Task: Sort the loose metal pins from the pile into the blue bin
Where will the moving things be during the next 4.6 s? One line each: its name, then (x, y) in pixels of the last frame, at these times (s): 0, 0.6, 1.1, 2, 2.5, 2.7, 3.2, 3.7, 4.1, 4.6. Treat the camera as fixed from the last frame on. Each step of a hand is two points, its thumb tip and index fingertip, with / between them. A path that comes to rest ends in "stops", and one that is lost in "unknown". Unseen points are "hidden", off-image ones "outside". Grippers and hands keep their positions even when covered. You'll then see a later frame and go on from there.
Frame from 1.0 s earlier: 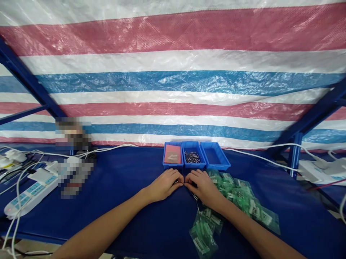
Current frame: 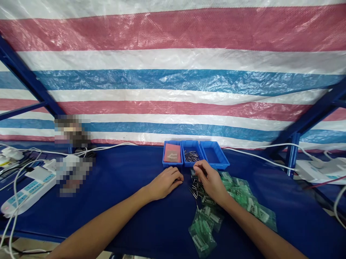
left hand: (183, 181)/(183, 182) (183, 181)/(183, 182) (183, 181)/(183, 183) (185, 183)/(178, 176) (185, 185)/(178, 181) stops
right hand: (196, 166)/(195, 169) (201, 162)/(196, 163) (198, 164)/(194, 159) (201, 161)/(198, 164) stops

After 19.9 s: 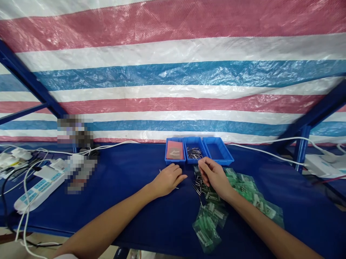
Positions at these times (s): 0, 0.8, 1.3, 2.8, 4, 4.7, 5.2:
left hand: (187, 177)/(180, 180) (184, 174)/(186, 175) (183, 174)/(182, 176) (186, 179)/(184, 177) (188, 183)/(184, 180) (189, 184)/(183, 177) (188, 180)/(183, 178)
right hand: (199, 161)/(202, 170) (194, 166)/(194, 167) (190, 173)/(189, 177) (201, 162)/(204, 173) (198, 162)/(205, 168) (197, 163)/(202, 164) (197, 163)/(196, 162)

